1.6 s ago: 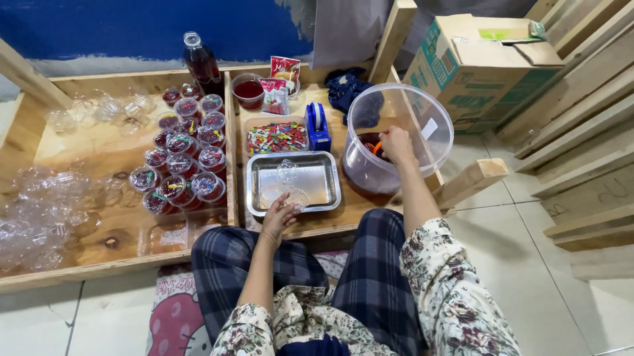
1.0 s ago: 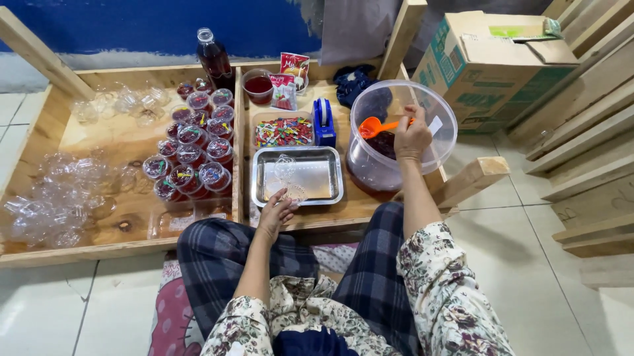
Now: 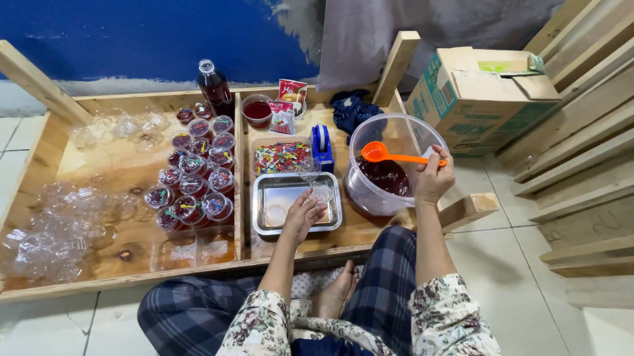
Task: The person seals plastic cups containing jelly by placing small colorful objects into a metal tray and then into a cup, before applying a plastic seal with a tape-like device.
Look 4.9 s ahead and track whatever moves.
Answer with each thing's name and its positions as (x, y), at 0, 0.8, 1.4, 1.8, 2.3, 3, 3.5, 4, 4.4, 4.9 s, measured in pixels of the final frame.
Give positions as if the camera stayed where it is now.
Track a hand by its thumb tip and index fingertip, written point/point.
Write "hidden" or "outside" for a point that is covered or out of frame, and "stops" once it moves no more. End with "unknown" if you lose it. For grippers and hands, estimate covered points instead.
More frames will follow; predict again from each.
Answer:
orange plastic ladle: (398, 157) (363, 182) (396, 161) (388, 184) (404, 171) (352, 175) (402, 163) (398, 182) (405, 169) (346, 183)
small clear plastic cup with lid: (318, 199) (329, 183) (328, 179) (320, 187) (324, 190) (329, 184) (327, 185) (323, 186) stops
left hand: (315, 199)/(309, 189) (329, 184)/(322, 174) (326, 183)/(319, 172) (319, 189)/(311, 178) (323, 191)/(316, 182) (328, 186)/(320, 175) (325, 188)/(318, 176) (322, 190)/(315, 179) stops
right hand: (435, 153)/(434, 145) (396, 194)/(394, 186) (440, 182)/(433, 178) (395, 177)/(393, 177) (448, 166)/(439, 168) (381, 192)/(376, 190) (431, 165)/(426, 166) (420, 171)/(416, 174) (457, 166)/(447, 165) (376, 200)/(371, 196)

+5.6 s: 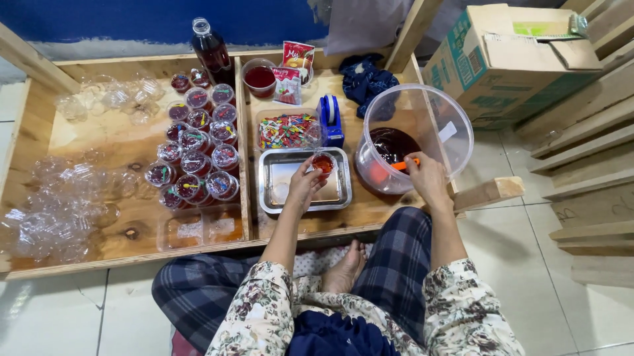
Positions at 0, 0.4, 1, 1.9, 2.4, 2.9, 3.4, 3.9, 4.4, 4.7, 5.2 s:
orange plastic ladle: (398, 166) (416, 153) (379, 161) (352, 182) (333, 201) (326, 214) stops
small clear plastic cup with lid: (322, 164) (323, 166) (327, 166) (305, 171) (293, 180) (300, 185) stops
left hand: (321, 169)/(314, 157) (321, 171)/(313, 159) (326, 170)/(318, 157) (303, 177)/(293, 164) (290, 185)/(281, 170) (297, 189)/(291, 171) (284, 169)/(293, 172) (300, 179)/(289, 171) (304, 178)/(292, 169) (304, 177)/(294, 169) (297, 178)/(287, 171)
right hand: (408, 160)/(407, 161) (459, 146)/(451, 147) (427, 160)/(416, 159) (373, 194)/(371, 188) (344, 231)/(341, 220) (314, 165)/(313, 154) (306, 180)/(305, 177) (306, 166)/(309, 169) (297, 162)/(301, 171) (300, 163)/(301, 171) (303, 167)/(305, 168)

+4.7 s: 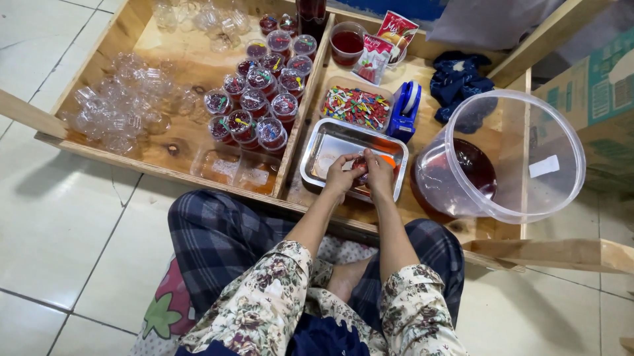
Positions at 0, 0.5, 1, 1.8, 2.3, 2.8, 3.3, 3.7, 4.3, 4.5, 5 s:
left hand: (364, 166)/(356, 154) (357, 164)/(348, 153) (362, 169)/(353, 162) (358, 156)/(353, 155) (362, 158)/(359, 154) (368, 158)/(357, 159) (371, 159)/(366, 152) (368, 157)/(363, 150) (369, 161)/(357, 155) (367, 161)/(364, 154) (373, 163)/(370, 157)
right hand: (366, 150)/(362, 158) (367, 156)/(367, 158) (364, 161)/(366, 159) (365, 150)/(364, 153) (369, 151)/(367, 153) (374, 150)/(376, 149) (371, 154)/(371, 154) (375, 153)/(370, 156) (376, 155)/(378, 153) (370, 154)/(372, 159) (375, 156)/(375, 159)

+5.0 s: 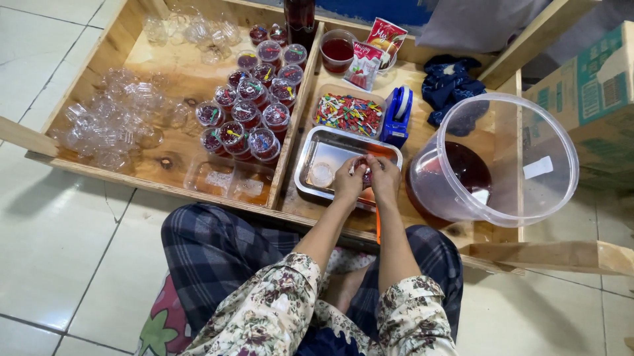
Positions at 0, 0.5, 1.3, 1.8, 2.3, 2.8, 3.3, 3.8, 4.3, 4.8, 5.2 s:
small clear plastic cup with lid: (365, 174) (357, 174) (355, 172) (353, 172) (343, 177) (331, 173) (309, 161) (261, 109) (258, 95) (262, 102) (262, 100)
left hand: (367, 164)/(364, 157) (353, 162)/(346, 163) (359, 164)/(355, 158) (362, 163)/(358, 155) (356, 166)/(346, 166) (350, 166)/(348, 157) (343, 171)/(342, 161) (327, 156)/(325, 145) (324, 153)/(317, 140) stops
right hand: (369, 157)/(369, 160) (362, 158)/(364, 159) (359, 155)/(361, 160) (364, 154)/(363, 157) (360, 160)/(362, 160) (353, 163)/(357, 168) (345, 166)/(349, 169) (349, 140)/(348, 144) (353, 140)/(357, 143) (361, 148)/(361, 146) (360, 133)/(363, 131)

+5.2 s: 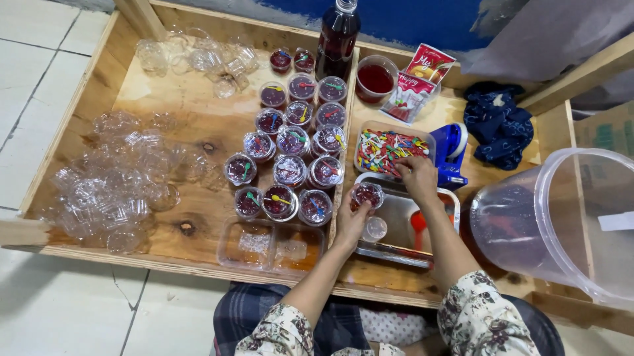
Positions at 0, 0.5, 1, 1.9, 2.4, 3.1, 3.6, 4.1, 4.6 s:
small clear plastic cup with lid: (367, 196) (374, 193) (355, 175) (309, 107) (332, 111) (325, 110) stops
small clear plastic cup with lid: (188, 162) (188, 162) (188, 162) (188, 162) (188, 162) (188, 162) (188, 162) (188, 162) (277, 169)
tiny blue plastic spoon: hidden (381, 198) (363, 180) (321, 109) (338, 112) hidden hidden hidden hidden
left hand: (369, 201)/(357, 183) (384, 202)/(372, 182) (358, 188)/(337, 160) (292, 112)/(293, 113) (321, 114)/(315, 109) (231, 144)/(234, 134) (207, 195)/(201, 181) (209, 197)/(200, 183) (245, 180)/(234, 164)
right hand: (397, 166)/(399, 164) (380, 196)/(386, 192) (363, 172)/(369, 160) (317, 96)/(323, 90) (349, 105)/(348, 102) (289, 128)/(286, 120) (229, 169)/(231, 160) (220, 178)/(223, 158) (278, 188)/(286, 152)

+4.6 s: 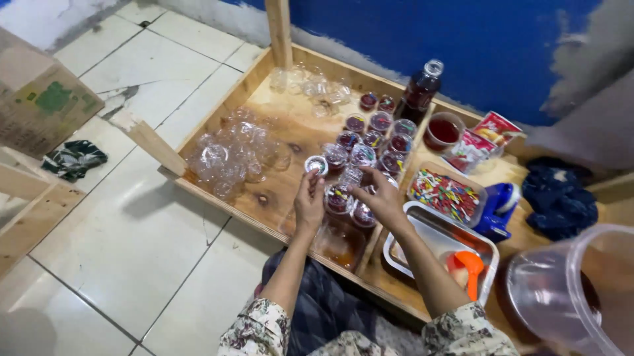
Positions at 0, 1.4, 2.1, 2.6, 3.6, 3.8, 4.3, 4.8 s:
orange plastic ladle: (474, 277) (571, 311) (531, 269) (557, 293) (535, 299) (532, 270) (550, 289) (559, 266)
small clear plastic cup with lid: (351, 178) (461, 249) (463, 254) (470, 257) (476, 266) (469, 267) (475, 268) (481, 272)
left hand: (323, 180)/(318, 167) (458, 238)/(455, 233) (459, 238)/(458, 237) (465, 242)/(464, 241) (473, 251)/(471, 246) (470, 252)/(468, 248) (470, 252)/(469, 251) (474, 254)/(475, 254)
right hand: (347, 192)/(361, 168) outside/(571, 338) (551, 278)/(545, 273) (570, 302)/(569, 304) (541, 291)/(538, 288) (545, 280)/(540, 280) (563, 303)/(557, 301) (568, 279)/(560, 281)

